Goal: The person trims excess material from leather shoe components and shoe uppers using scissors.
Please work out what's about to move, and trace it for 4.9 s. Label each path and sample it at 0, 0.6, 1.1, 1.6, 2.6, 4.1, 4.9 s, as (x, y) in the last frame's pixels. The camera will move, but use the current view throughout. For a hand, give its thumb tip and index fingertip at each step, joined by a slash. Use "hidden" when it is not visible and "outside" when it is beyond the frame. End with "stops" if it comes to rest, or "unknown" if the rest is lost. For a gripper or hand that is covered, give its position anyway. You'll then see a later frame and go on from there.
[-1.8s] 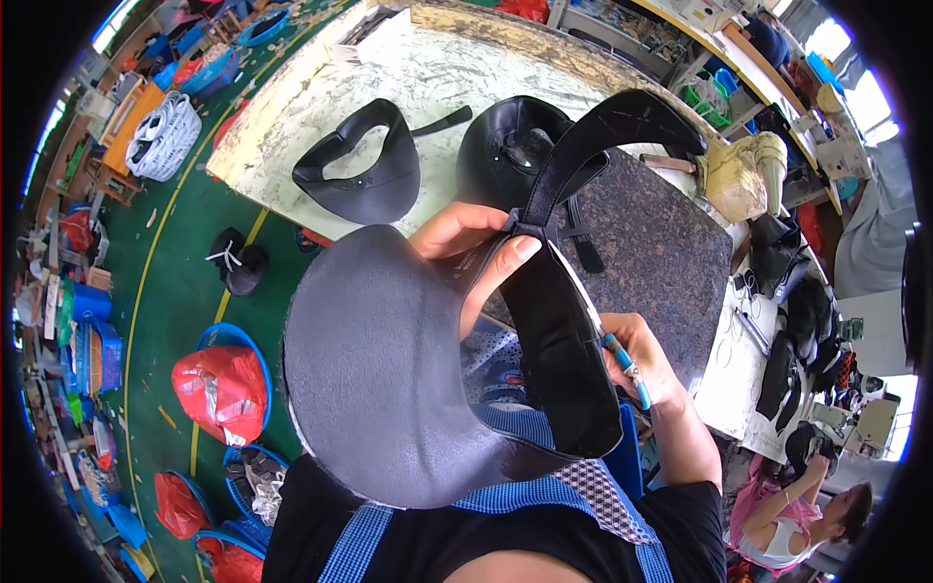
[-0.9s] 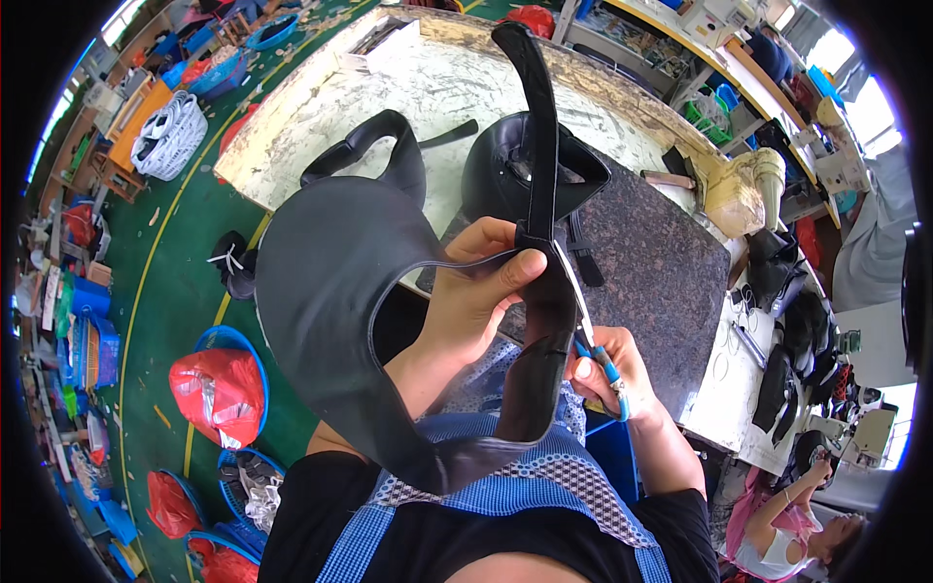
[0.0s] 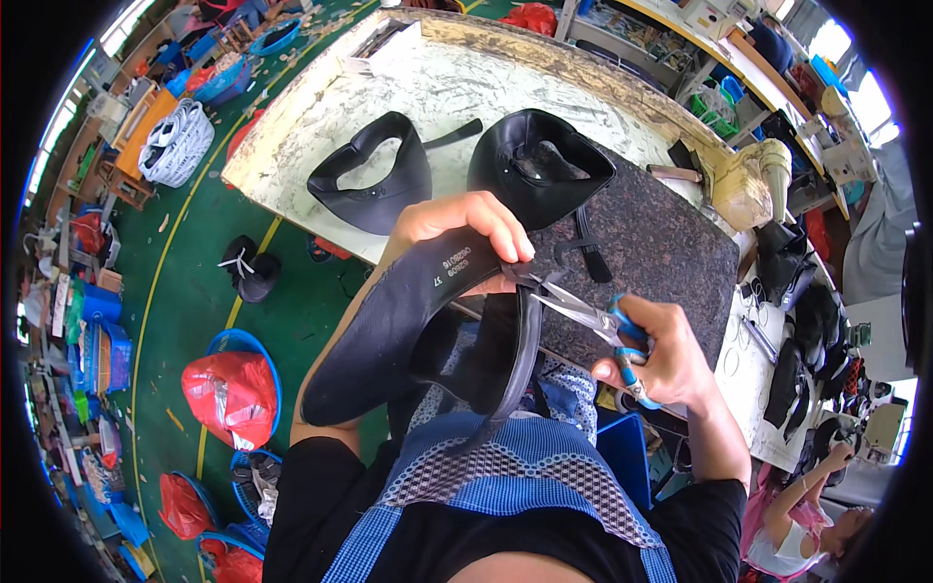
blue-handled scissors: (604, 324) (617, 314) (623, 291) (617, 286) (591, 317) (640, 151) (639, 189)
black leather shoe upper with strap: (434, 318) (470, 317) (508, 292) (507, 280) (519, 318) (373, 142) (373, 142)
black leather shoe upper with strap: (539, 166) (539, 166) (539, 166) (539, 166) (539, 166) (541, 177) (542, 205)
left hand: (514, 288)/(509, 259) (506, 274)/(494, 245) (508, 259)/(496, 247) (494, 266)/(500, 253) (516, 321)/(504, 245) (502, 180)/(479, 158) (579, 235)/(578, 186)
right hand: (589, 373)/(630, 342) (607, 347)/(650, 321) (608, 324)/(653, 310) (611, 314)/(658, 300) (595, 343)/(633, 326) (603, 180)/(634, 179) (595, 211)/(614, 215)

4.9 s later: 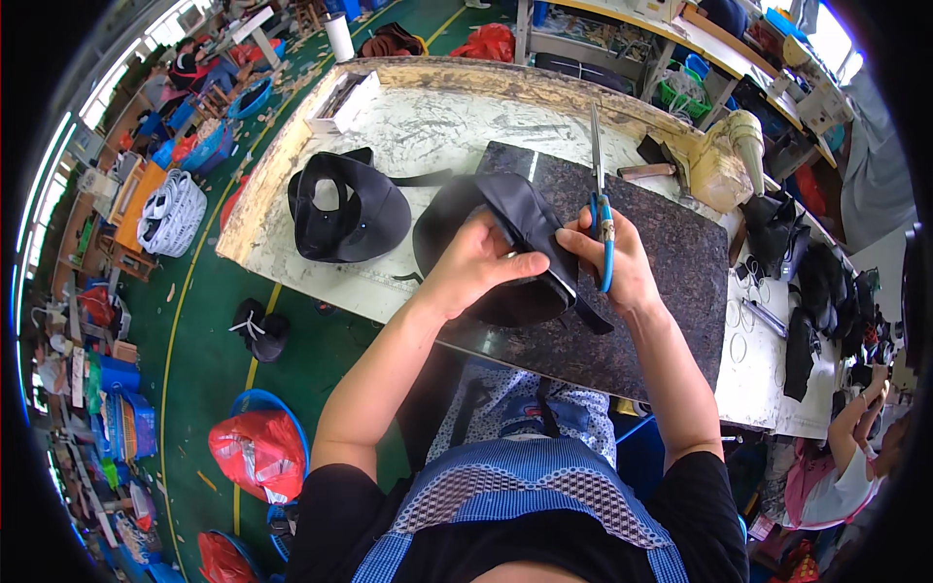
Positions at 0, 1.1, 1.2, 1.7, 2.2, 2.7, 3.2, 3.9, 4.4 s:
blue-handled scissors: (599, 201) (569, 226) (573, 235) (572, 234) (599, 244) (514, 311) (529, 308) (555, 307) (561, 307)
black leather shoe upper with strap: (503, 240) (472, 258) (461, 289) (466, 304) (391, 322) (377, 317) (383, 321) (398, 326) (409, 342)
left hand: (543, 262)/(538, 213) (501, 319)/(501, 277) (514, 350)/(513, 282) (465, 310)/(493, 292) (446, 311)/(445, 265) (422, 302)/(398, 234) (445, 301)/(434, 257) (488, 292)/(473, 264) (490, 287)/(486, 261)
right hand: (559, 234)/(579, 233) (519, 285)/(549, 268) (518, 287)/(546, 271) (523, 291)/(541, 278) (539, 285)/(558, 270) (506, 351)/(544, 312) (511, 347)/(567, 327) (528, 346)/(563, 338) (549, 343)/(558, 353)

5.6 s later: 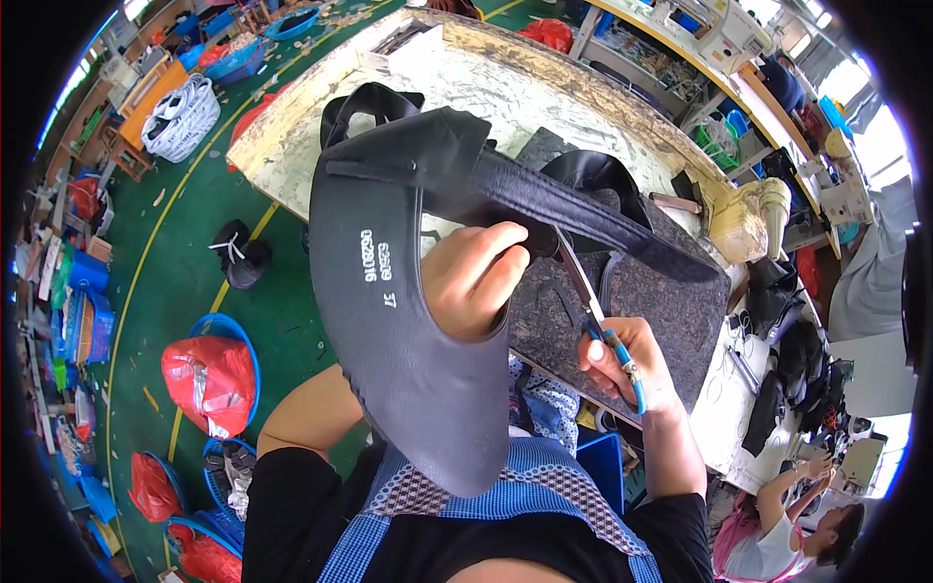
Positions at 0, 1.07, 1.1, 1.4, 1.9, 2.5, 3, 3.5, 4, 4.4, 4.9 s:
blue-handled scissors: (599, 318) (601, 309) (601, 309) (592, 315) (620, 242) (595, 296) (599, 340) (578, 309) (589, 344) (583, 340) (581, 343)
black leather shoe upper with strap: (408, 262) (448, 268) (449, 268) (438, 269) (484, 318) (412, 350) (458, 371) (435, 366) (414, 355) (393, 334) (408, 339)
left hand: (513, 267)/(527, 250) (512, 285)/(527, 267) (513, 285)/(528, 267) (518, 286)/(533, 269) (489, 363)/(504, 327) (505, 257)/(499, 244) (526, 263)/(506, 251) (522, 259)/(512, 259) (525, 271)/(518, 260) (531, 273)/(528, 266) (525, 287)/(525, 269)
right hand: (587, 345)/(588, 367) (577, 333)/(602, 355) (577, 334)/(601, 356) (580, 333)/(589, 362) (566, 296)/(587, 280) (574, 329)/(568, 338) (597, 374)/(563, 355) (573, 371)/(555, 365) (561, 362)/(558, 372) (558, 368)/(560, 380) (565, 380)/(568, 392)

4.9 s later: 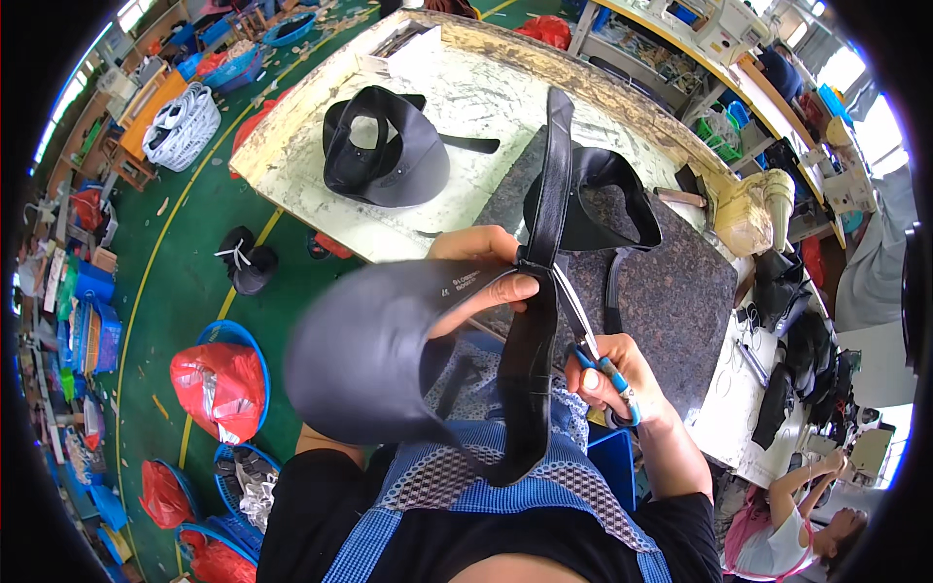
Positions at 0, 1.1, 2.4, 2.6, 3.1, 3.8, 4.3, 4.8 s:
blue-handled scissors: (589, 341) (585, 333) (580, 316) (581, 319) (580, 323) (579, 327) (574, 327) (642, 288)
black leather shoe upper with strap: (415, 343) (438, 330) (457, 310) (463, 324) (463, 324) (480, 330) (492, 334) (447, 184)
left hand: (531, 287)/(531, 268) (511, 303)/(525, 280) (467, 287)/(458, 255) (479, 301)/(468, 269) (482, 303)/(467, 274) (497, 313)/(473, 249) (501, 321)/(485, 212) (382, 136)/(383, 112)
right hand: (574, 379)/(577, 391) (571, 379)/(610, 345) (584, 349)/(611, 331) (603, 344)/(616, 317) (609, 352)/(615, 322) (607, 350)/(615, 325) (601, 352)/(609, 327) (619, 308)/(641, 322)

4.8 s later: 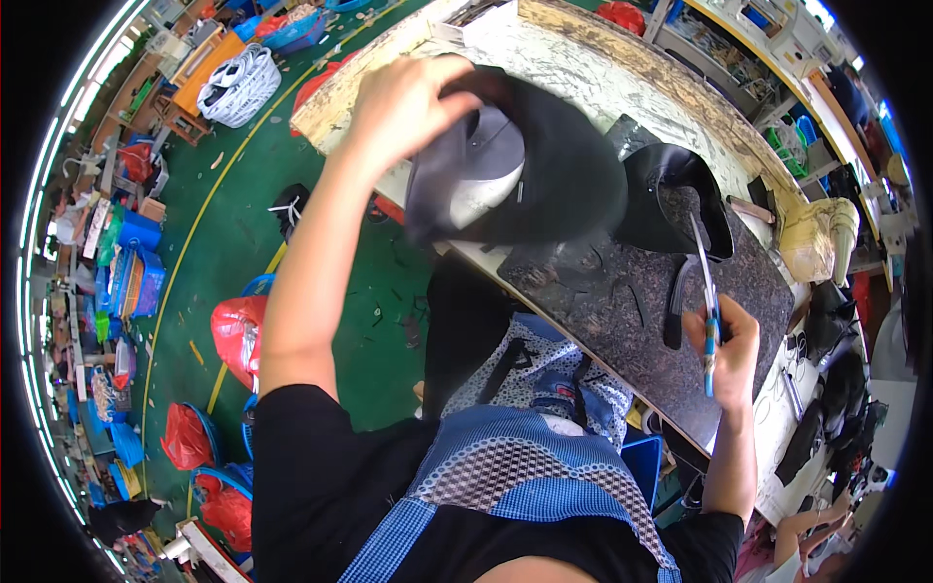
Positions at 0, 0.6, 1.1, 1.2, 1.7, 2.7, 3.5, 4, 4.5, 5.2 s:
blue-handled scissors: (710, 299) (750, 215) (702, 306) (752, 272) (723, 205) (627, 283) (670, 298) (682, 296) (681, 306) (680, 309)
black leather shoe upper with strap: (525, 160) (488, 99) stops
black leather shoe upper with strap: (674, 201) (673, 198) (608, 167) (582, 162) (576, 234) (501, 232) (533, 259) (532, 269) (529, 280) (505, 293)
left hand: (461, 103)/(463, 78) (516, 84)/(526, 60) (627, 189)/(640, 161) (633, 225)/(645, 183) (601, 238)/(632, 210) (571, 232)/(565, 159) (628, 260)/(627, 230) (652, 260)/(650, 229) (635, 248)/(643, 222) (624, 228)/(629, 214)
right hand: (684, 315)/(703, 333) (717, 227)/(739, 228) (669, 269)/(715, 269) (682, 251)/(724, 251) (651, 233)/(678, 223) (611, 321)/(656, 300) (636, 322)/(675, 326) (647, 328)/(659, 329) (652, 335)/(660, 349) (658, 340)/(660, 347)

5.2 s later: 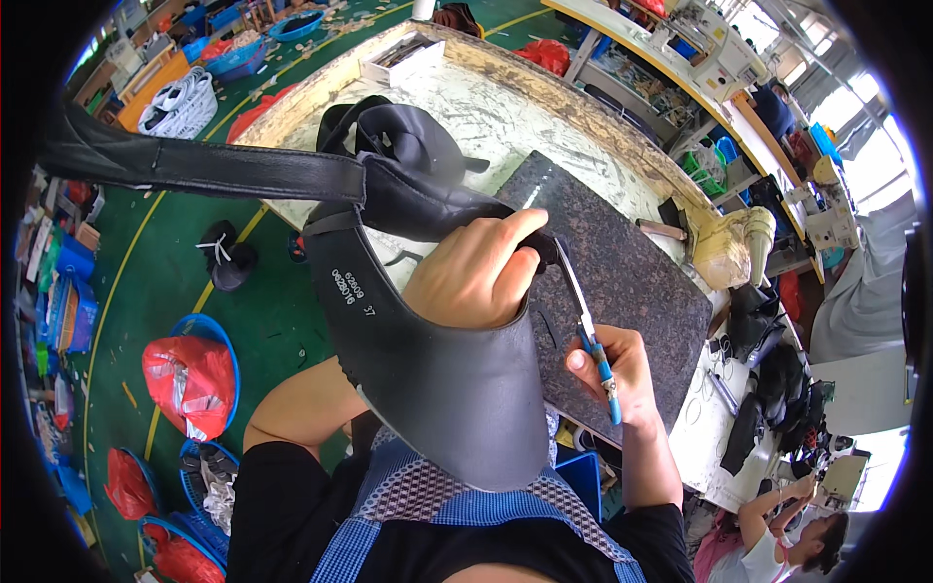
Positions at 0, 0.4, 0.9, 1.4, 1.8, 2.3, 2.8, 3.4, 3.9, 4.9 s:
blue-handled scissors: (588, 326) (586, 326) (573, 326) (588, 328) (592, 316) (591, 318) (581, 318) (573, 325) (602, 308) (560, 328)
black leather shoe upper with strap: (415, 321) (396, 307) (377, 309) (393, 294) (402, 290) (409, 291) (422, 282) (409, 297) (414, 299) (441, 351)
left hand: (525, 256)/(529, 244) (508, 256)/(516, 240) (492, 261)/(503, 244) (504, 267)/(510, 253) (508, 274)/(517, 257) (513, 281)/(523, 263) (516, 281)/(523, 270) (516, 290)/(518, 281) (519, 312)/(531, 305) (493, 244)/(495, 262)
right hand: (567, 356)/(573, 364) (563, 363)/(574, 371) (561, 361)/(556, 372) (562, 339)/(567, 361) (565, 331)/(595, 358) (566, 330)/(585, 355) (564, 334)/(568, 367) (569, 338)/(561, 373) (589, 320)/(572, 349) (542, 355)/(526, 348)

